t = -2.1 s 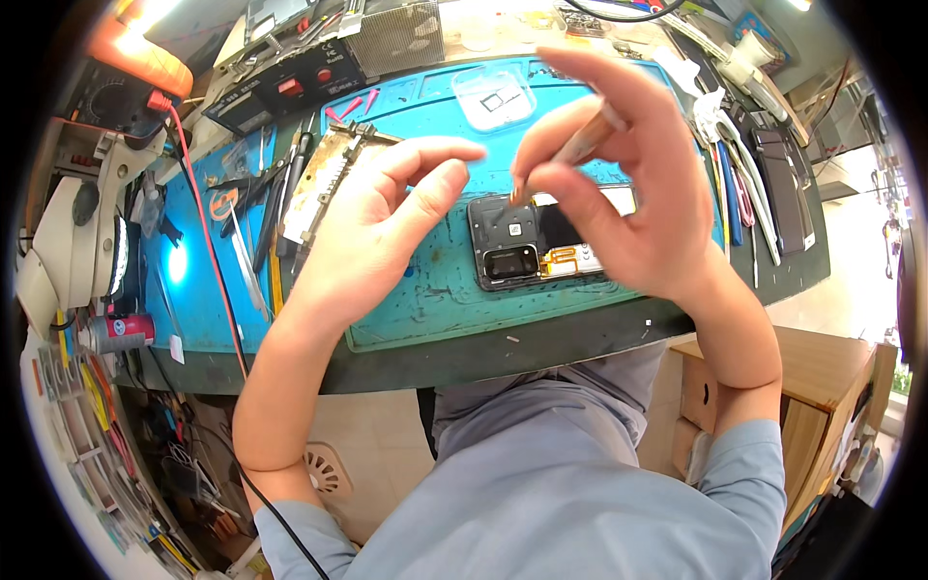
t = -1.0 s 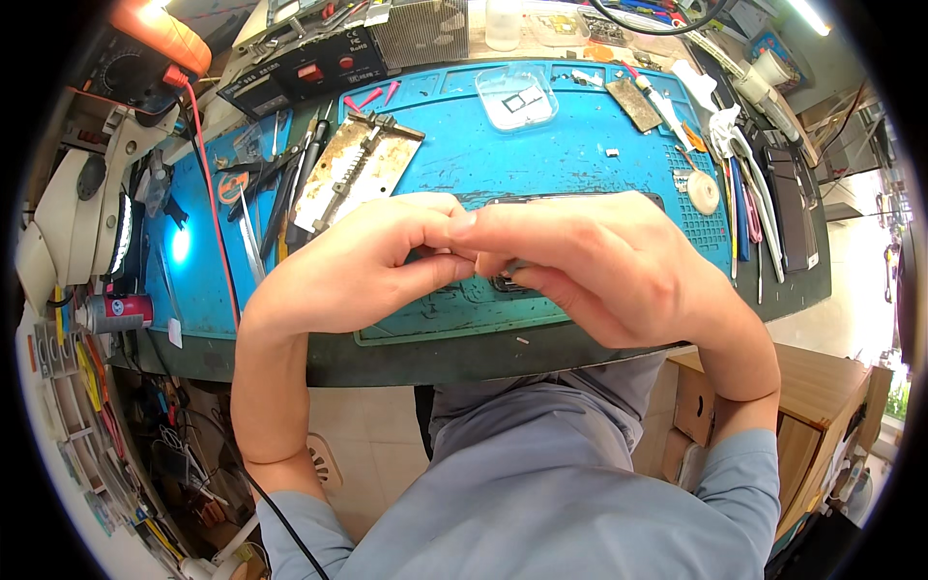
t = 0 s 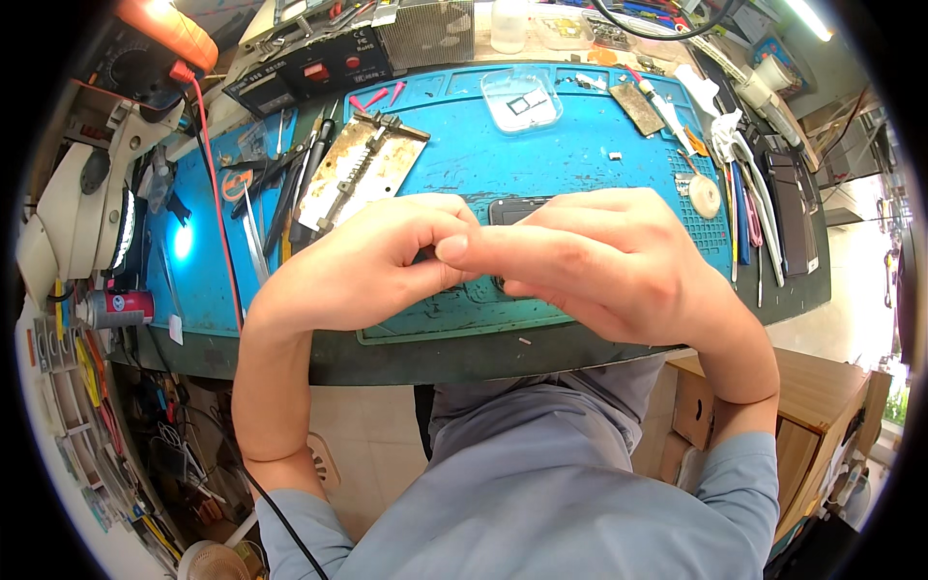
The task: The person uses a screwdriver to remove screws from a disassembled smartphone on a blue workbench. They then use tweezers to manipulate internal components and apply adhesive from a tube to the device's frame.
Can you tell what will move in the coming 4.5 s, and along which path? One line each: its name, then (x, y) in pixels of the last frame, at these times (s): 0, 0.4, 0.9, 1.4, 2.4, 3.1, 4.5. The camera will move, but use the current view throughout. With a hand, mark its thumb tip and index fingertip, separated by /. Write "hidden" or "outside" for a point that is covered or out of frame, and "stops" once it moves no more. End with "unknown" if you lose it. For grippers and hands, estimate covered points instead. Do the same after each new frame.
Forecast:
silver and orange precision screwdriver: (527, 253) (525, 250) (518, 251) (553, 177) (592, 91) (620, 125) (643, 114)
left hand: (467, 267)/(466, 264) (468, 224)/(478, 222) (464, 215)/(488, 203) (460, 221)/(484, 203) (498, 302)/(525, 205) (536, 176)/(536, 145) (543, 152)/(541, 143)
right hand: (526, 272)/(467, 243) (501, 274)/(457, 190) (503, 282)/(450, 203) (505, 275)/(446, 205) (587, 87)/(594, 54) (621, 122)/(626, 77) (643, 116)/(645, 73)

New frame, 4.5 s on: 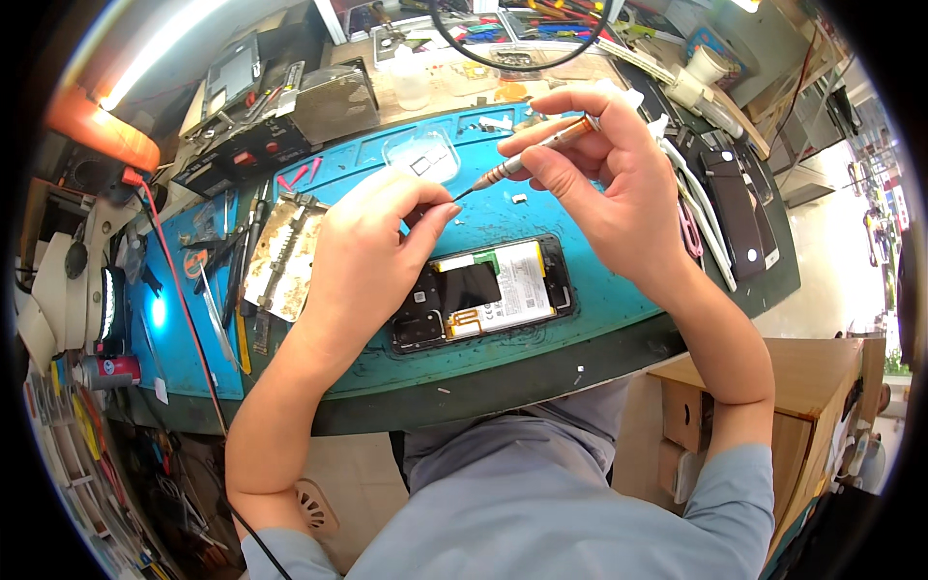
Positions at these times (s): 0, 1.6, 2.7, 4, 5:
silver and orange precision screwdriver: (529, 155) (566, 213) (557, 214) (584, 185) (553, 223)
opened black smartphone: (483, 294) (470, 290) (451, 295) stops
left hand: (445, 210)/(442, 201) (496, 332)/(501, 236) (448, 218)/(440, 209) (494, 245)/(494, 209) (480, 246)/(500, 215)
right hand: (527, 158)/(531, 110) (534, 245)/(511, 157) (553, 225)/(502, 154) (584, 184)/(585, 93) (546, 220)/(513, 174)

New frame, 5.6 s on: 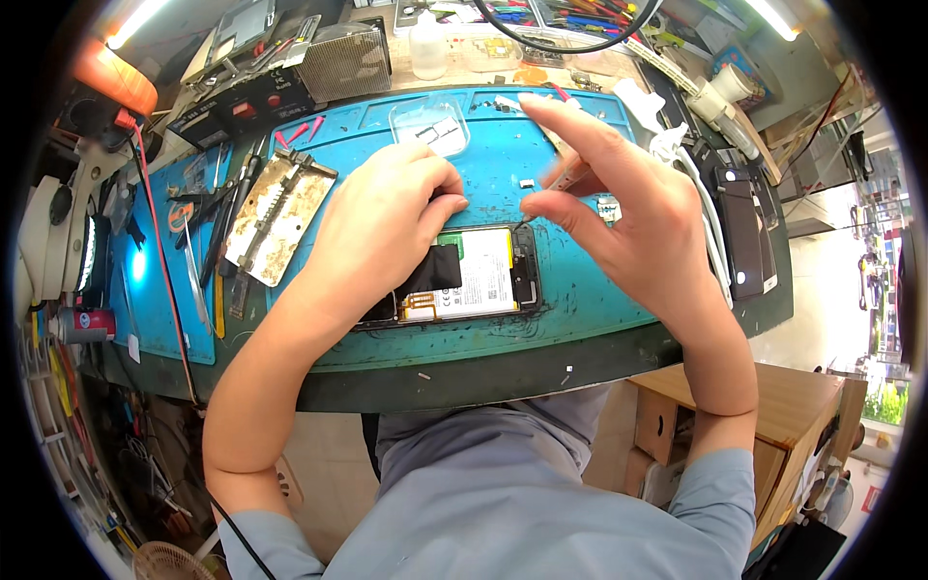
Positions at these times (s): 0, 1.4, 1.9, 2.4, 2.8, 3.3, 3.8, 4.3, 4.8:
silver and orange precision screwdriver: (563, 177) (577, 173) (603, 232) (593, 242) (585, 251) (584, 236) (577, 245) (632, 195) (636, 192)
left hand: (455, 200)/(442, 192) (487, 225)/(501, 185) (508, 286)/(531, 247) (500, 286)/(530, 256) (445, 193)/(449, 174) (458, 201)/(450, 191) (475, 207)/(486, 184) (515, 225)/(514, 193) (501, 205)/(500, 179)
right hand: (544, 187)/(521, 107) (570, 174)/(590, 62) (590, 232)/(581, 152) (572, 266)/(553, 235) (561, 271)/(543, 189) (558, 270)/(536, 172) (561, 266)/(533, 173) (629, 206)/(664, 78) (637, 192)/(671, 109)

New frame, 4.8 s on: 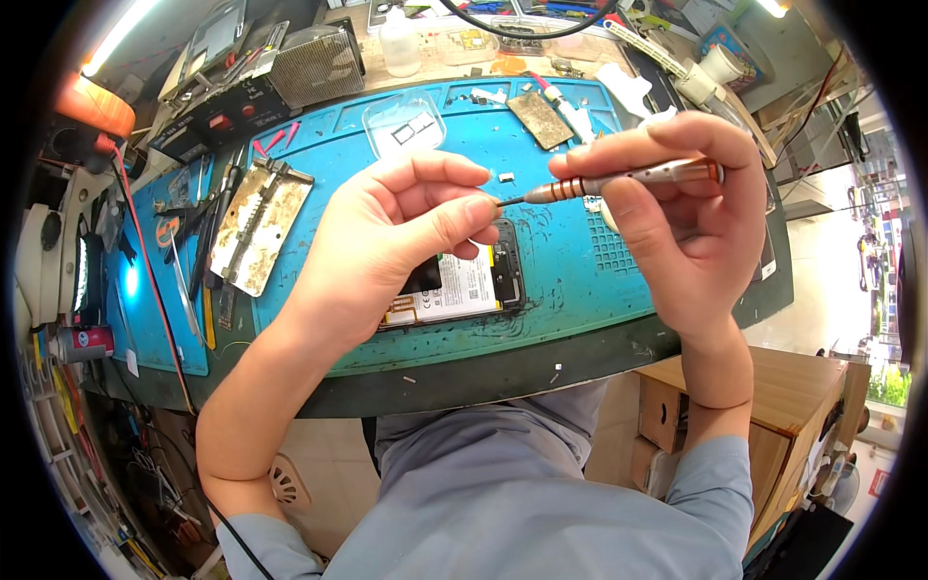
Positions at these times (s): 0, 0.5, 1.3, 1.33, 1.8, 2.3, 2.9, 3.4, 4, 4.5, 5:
silver and orange precision screwdriver: (615, 181) (614, 182) (574, 247) (572, 250) (546, 289) (547, 287) (536, 297) (578, 237) (592, 199) (573, 179) (569, 175)
left hand: (476, 202)/(475, 174) (495, 231)/(491, 195) (474, 316)/(508, 284) (474, 316)/(509, 284) (414, 180)/(413, 161) (441, 186)/(434, 177) (442, 196)/(459, 165) (466, 230)/(487, 190) (483, 239)/(500, 196) (478, 232)/(499, 191) (455, 205)/(476, 163)
right hand: (616, 181)/(649, 89) (597, 190)/(634, 74) (527, 343)/(500, 294) (528, 345)/(500, 297) (531, 323)/(495, 235) (522, 317)/(488, 224) (533, 311)/(490, 239) (561, 263)/(559, 132) (585, 208)/(611, 75) (555, 187)/(556, 103) (539, 196)/(528, 107)

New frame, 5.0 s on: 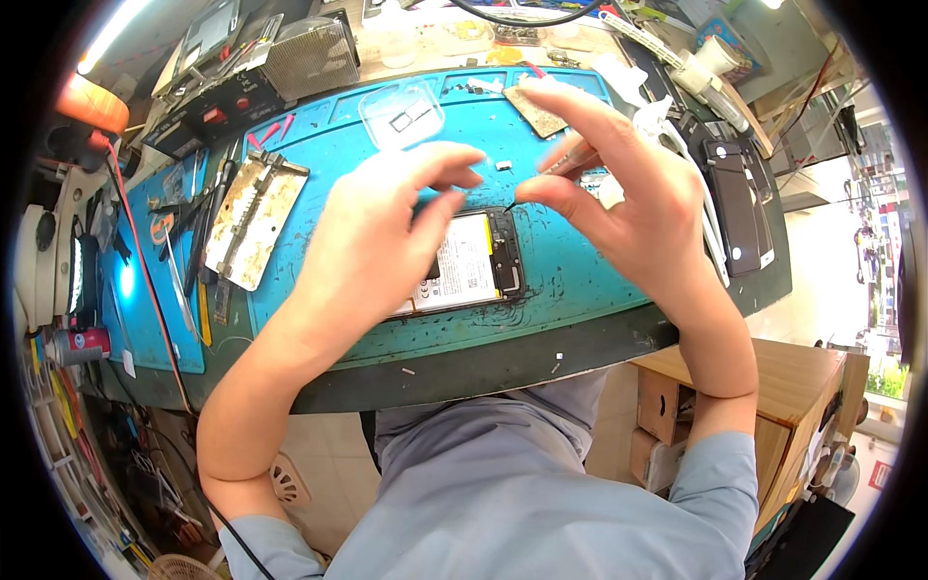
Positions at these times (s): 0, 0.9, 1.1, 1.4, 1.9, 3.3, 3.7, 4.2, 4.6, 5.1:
silver and orange precision screwdriver: (566, 161) (537, 156) (539, 155) (583, 94) (521, 98) (560, 186) (549, 208) (542, 212) (550, 202) (550, 195)
small clear plastic parts container: (402, 116) (398, 118) (396, 117) (403, 133) (434, 164) stops
left hand: (451, 195)/(471, 152) (369, 139)/(360, 125) (381, 150)/(373, 133) (402, 166)/(395, 156) (411, 169)/(404, 158) (471, 234)/(486, 219) (473, 252)/(504, 229) (474, 253)/(496, 231) (453, 202)/(474, 183) (432, 175)/(453, 158)
right hand: (535, 183)/(523, 93) (539, 160)/(490, 77) (536, 158)/(500, 70) (585, 86)/(590, 11) (521, 97)/(523, 46) (548, 182)/(522, 105) (547, 207)/(496, 147) (542, 216)/(487, 164) (532, 211)/(484, 135) (531, 228)/(489, 119)

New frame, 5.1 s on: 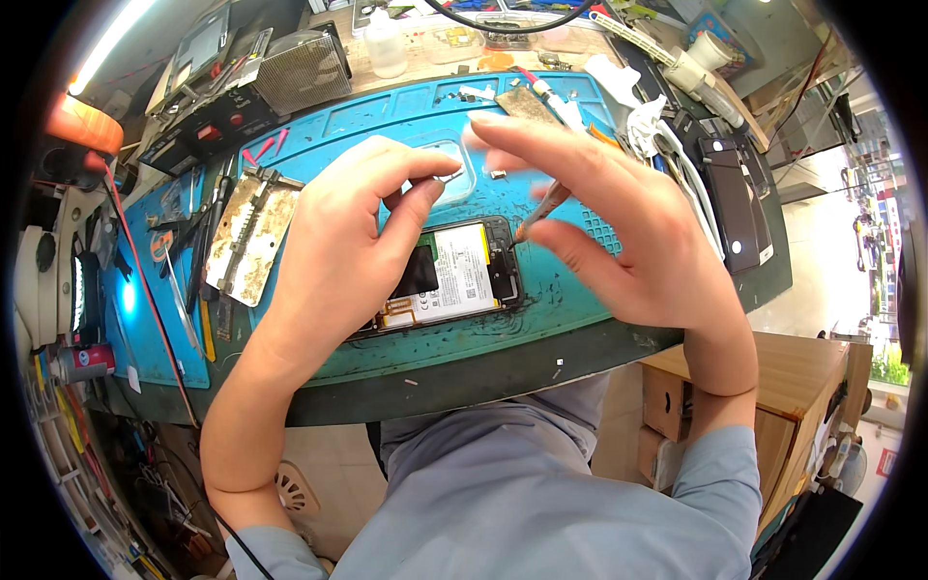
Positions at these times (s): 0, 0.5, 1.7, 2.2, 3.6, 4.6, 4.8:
silver and orange precision screwdriver: (547, 204) (548, 201) (517, 109) (531, 136) (552, 285) stops
left hand: (430, 187)/(450, 168) (421, 179)/(439, 160) (411, 166)/(404, 141) (438, 186)/(431, 177) (466, 261)/(475, 252) (360, 150)/(375, 132) (364, 157)/(369, 129)
right hand: (529, 237)/(483, 130) (529, 227)/(485, 125) (516, 104)/(525, 57) (532, 132)/(534, 65) (535, 304)/(487, 238) (551, 309)/(500, 236) (553, 305)/(501, 231)

